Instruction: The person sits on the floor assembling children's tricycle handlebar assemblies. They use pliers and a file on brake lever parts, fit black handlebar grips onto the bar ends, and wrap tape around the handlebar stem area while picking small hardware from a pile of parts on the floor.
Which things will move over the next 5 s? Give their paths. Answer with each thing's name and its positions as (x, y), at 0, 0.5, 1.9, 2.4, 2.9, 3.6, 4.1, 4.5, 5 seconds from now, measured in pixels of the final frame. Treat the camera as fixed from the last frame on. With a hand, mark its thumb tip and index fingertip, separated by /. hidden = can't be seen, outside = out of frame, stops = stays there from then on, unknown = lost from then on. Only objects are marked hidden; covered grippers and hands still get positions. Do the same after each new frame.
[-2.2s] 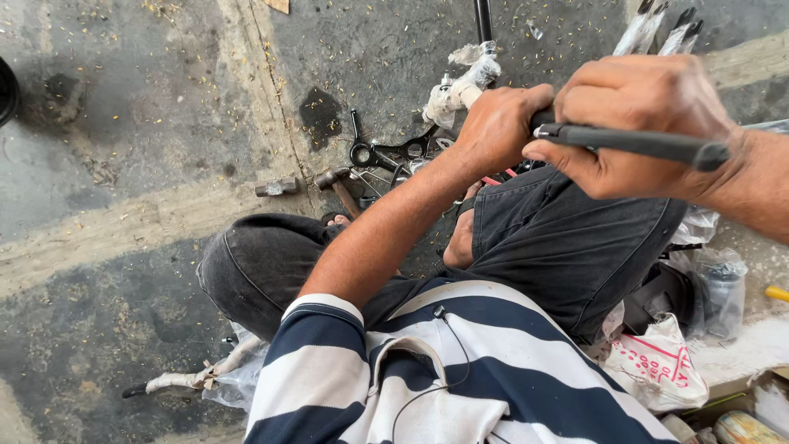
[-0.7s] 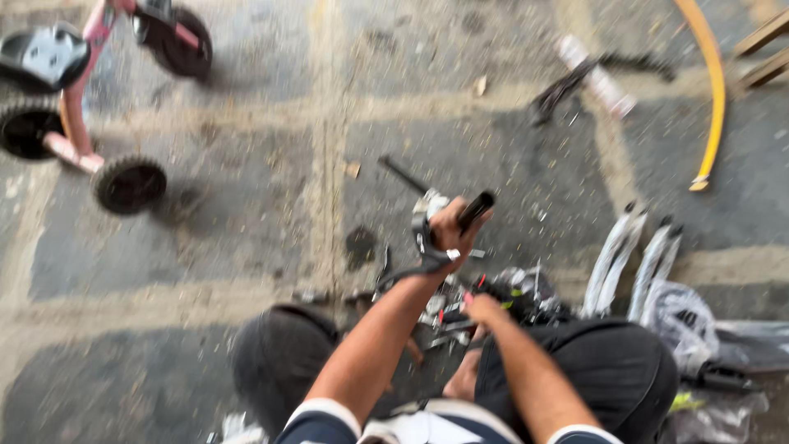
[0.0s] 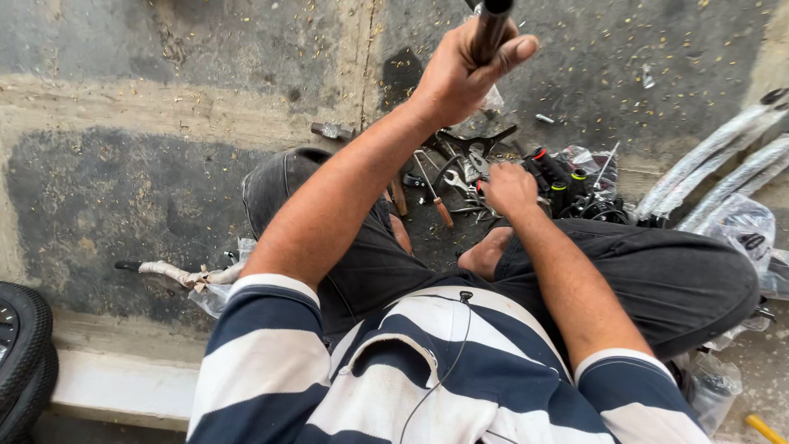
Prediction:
black handlebar with plastic-wrapped stem: (475, 62) outside (550, 99) (546, 103) (546, 114) (555, 103) (559, 82) (564, 58) (564, 36)
black brake lever: hidden hidden outside (706, 130) (617, 220) (651, 160) (673, 122) (628, 63) (605, 27)
red-handled pliers: (481, 175) (509, 185) stops
left hand: (535, 49)/(509, 54) (535, 12)/(514, 13) (610, 157)/(607, 137) (594, 168)/(610, 149) (590, 184)/(604, 163) (598, 160)/(616, 145) (615, 126)/(622, 110) (634, 92)/(627, 75) (645, 55)/(622, 53)
right hand: (476, 181)/(489, 172) (392, 118)/(387, 88) (752, 115)/(700, 141) (636, 140)/(642, 144) (603, 207)/(626, 194) (626, 169)/(646, 159) (670, 151)/(698, 74) (546, 153)/(559, 142) (498, 166)/(515, 159)

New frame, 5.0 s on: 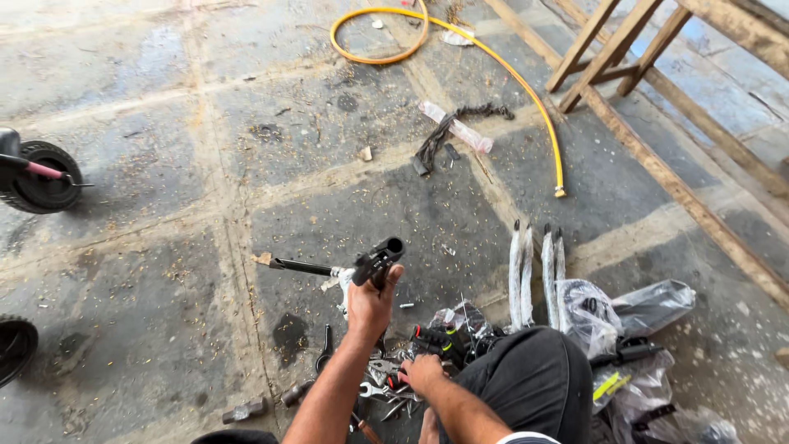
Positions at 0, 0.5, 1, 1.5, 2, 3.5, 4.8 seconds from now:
black handlebar with plastic-wrapped stem: (351, 281) (347, 285) (341, 294) (345, 291) (350, 308) (293, 276) (377, 314)
black brake lever: (374, 264) (375, 250) (375, 254) (364, 297) (300, 393) (354, 370) (380, 310)
red-handled pliers: (397, 372) (385, 398) (460, 283) (448, 235) (431, 270) (359, 398) (359, 398)
left hand: (400, 268)/(393, 270) (393, 261)/(383, 274) (394, 267)/(387, 261) (397, 268)/(382, 275) (411, 280)/(393, 281) (334, 267)/(322, 283) (440, 336)/(439, 320)
right hand: (390, 374)/(402, 358) (383, 398)/(386, 401) (463, 315)/(471, 282) (464, 255)/(459, 210) (421, 287)/(443, 250) (382, 369)/(381, 361) (422, 300)/(423, 316)

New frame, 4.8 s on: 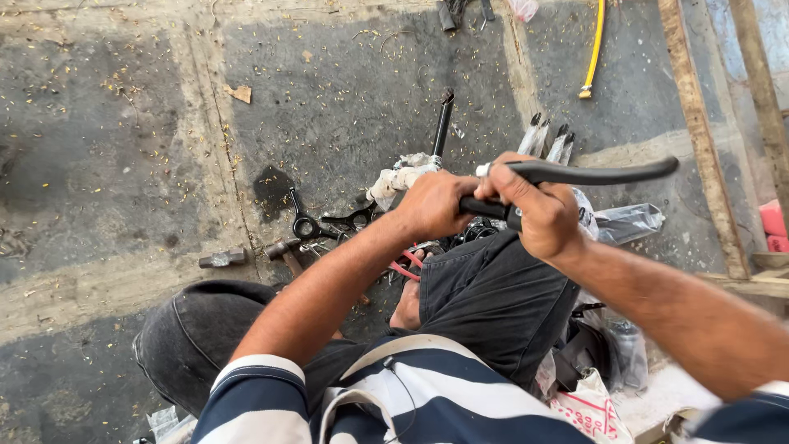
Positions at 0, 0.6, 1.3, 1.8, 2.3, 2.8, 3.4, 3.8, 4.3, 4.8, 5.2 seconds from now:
black handlebar with plastic-wrapped stem: (407, 179) (415, 190) (397, 165) (414, 182) (412, 182) (405, 171) (375, 151) (361, 137) (370, 136) (373, 145) (378, 148)
black brake lever: (549, 175) (476, 208) (532, 183) (558, 156) (500, 175) (520, 209) (447, 151) (409, 121) (422, 126) (429, 144) (437, 150)
red-handled pliers: (402, 263) (402, 263) (402, 263) (402, 263) (402, 263) (402, 263) (402, 263) (389, 260) (641, 210) (598, 152) (598, 205)
left hand: (473, 215)/(475, 199) (478, 246)/(483, 223) (459, 177)/(460, 157) (477, 214)/(480, 199) (483, 223)/(479, 208) (468, 191)/(465, 179) (428, 150)/(422, 141) (420, 122)/(407, 131) (431, 121)/(418, 119) (435, 132)/(423, 128) (436, 141)/(422, 137)
right hand: (500, 173)/(488, 192) (468, 240)/(484, 234) (460, 173)/(474, 162) (517, 154)/(507, 195) (471, 214)/(491, 205) (478, 216)/(491, 167) (381, 243)/(387, 234) (379, 243)/(382, 249) (519, 203)/(520, 174) (540, 152)/(551, 132) (552, 181)/(520, 140)

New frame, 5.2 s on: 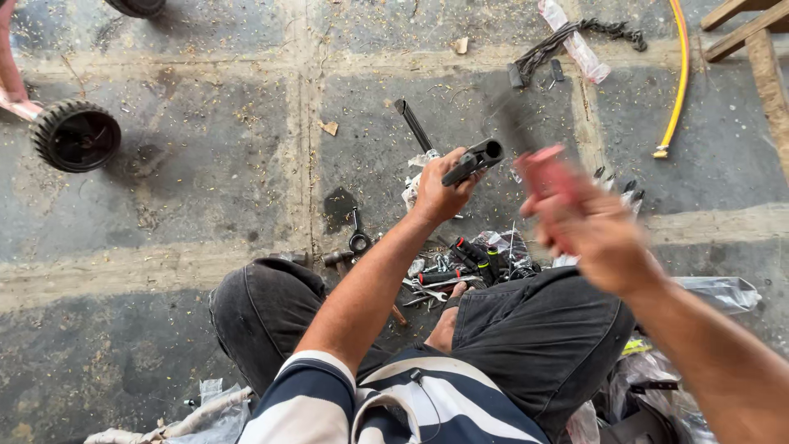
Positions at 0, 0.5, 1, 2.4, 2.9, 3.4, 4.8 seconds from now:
black handlebar with plastic-wrapped stem: (427, 173) (424, 174) (427, 173) (425, 173) (426, 174) (427, 175) (385, 147)
black brake lever: (466, 164) (460, 166) (468, 172) (457, 186) (450, 195) (455, 190) hidden
red-handled pliers: (536, 160) (577, 165) (685, 157) (598, 195) (472, 205) (495, 197) (402, 290)
left hand: (480, 171)/(468, 166) (476, 170)/(464, 165) (476, 182)/(461, 177) (457, 197)/(451, 182) (456, 200)/(444, 185) (446, 204)/(449, 181) (435, 137)/(415, 145)
right hand: (566, 195)/(546, 162) (614, 217)/(577, 191) (664, 219)/(593, 191) (566, 224)/(543, 208) (534, 216)/(518, 199) (526, 209)/(516, 213) (446, 252)/(456, 246)

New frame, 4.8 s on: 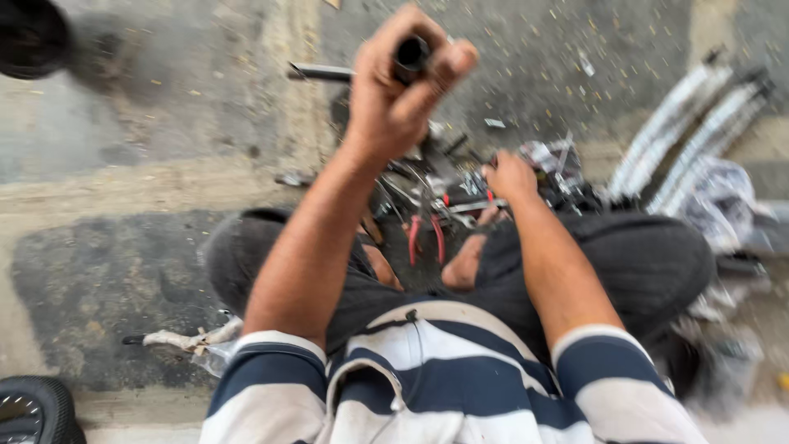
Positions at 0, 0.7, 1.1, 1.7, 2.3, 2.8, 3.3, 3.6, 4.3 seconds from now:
black handlebar with plastic-wrapped stem: (388, 74) (398, 61) (422, 38) (434, 64) (436, 54) (443, 53) (458, 69) (458, 77) (457, 111)
black brake lever: hidden (446, 129) (425, 73) (442, 95) (446, 88) (440, 70) (469, 92) (467, 108) (443, 149)
red-handled pliers: (425, 228) (425, 228) (425, 228) (425, 228) (417, 215) (505, 187) outside (576, 152) (586, 169)
left hand: (469, 58)/(438, 65) (471, 147)/(408, 29) (455, 81)/(436, 25) (473, 98)/(452, 44) (478, 89)/(459, 34) (472, 74)/(460, 45) (491, 101)/(484, 68) (488, 113)/(485, 85) (452, 191)/(463, 83)
right hand: (478, 169)/(492, 159) (434, 213)/(435, 207) (433, 203)/(444, 191) (436, 240)/(435, 222) (424, 205)/(423, 194) (502, 198)/(497, 170) (759, 294)/(698, 196) (596, 157)/(556, 163) (574, 184)/(558, 177)

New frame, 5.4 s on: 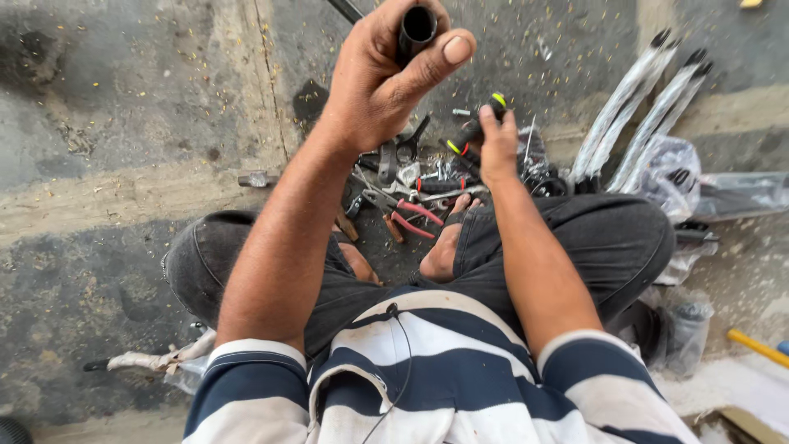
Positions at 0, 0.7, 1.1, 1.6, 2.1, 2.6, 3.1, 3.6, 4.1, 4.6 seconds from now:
black handlebar with plastic-wrapped stem: (401, 43) (387, 81) (391, 86) (410, 112) (412, 143) (413, 147) (413, 137) (408, 133) (403, 118) (396, 78)
black grip with green rings: (485, 120) (505, 140) (533, 168) (556, 173) (548, 203) (543, 209) (531, 227) (531, 195) (547, 96) hidden
left hand: (465, 49)/(438, 60) (481, 129)/(474, 101) (488, 129)/(497, 106) (515, 159)/(522, 136) (532, 173)/(537, 151) (546, 181)/(547, 157) (532, 164)/(548, 131) (550, 157)/(541, 121) (542, 144)/(516, 95) (583, 60)/(590, 36)
right hand: (480, 108)/(486, 106) (503, 155)/(500, 106) (532, 190)/(536, 137) (550, 176)/(550, 132) (589, 196)/(582, 172) (584, 193)/(608, 195) (512, 178)/(525, 148) (508, 93)/(541, 84) unknown

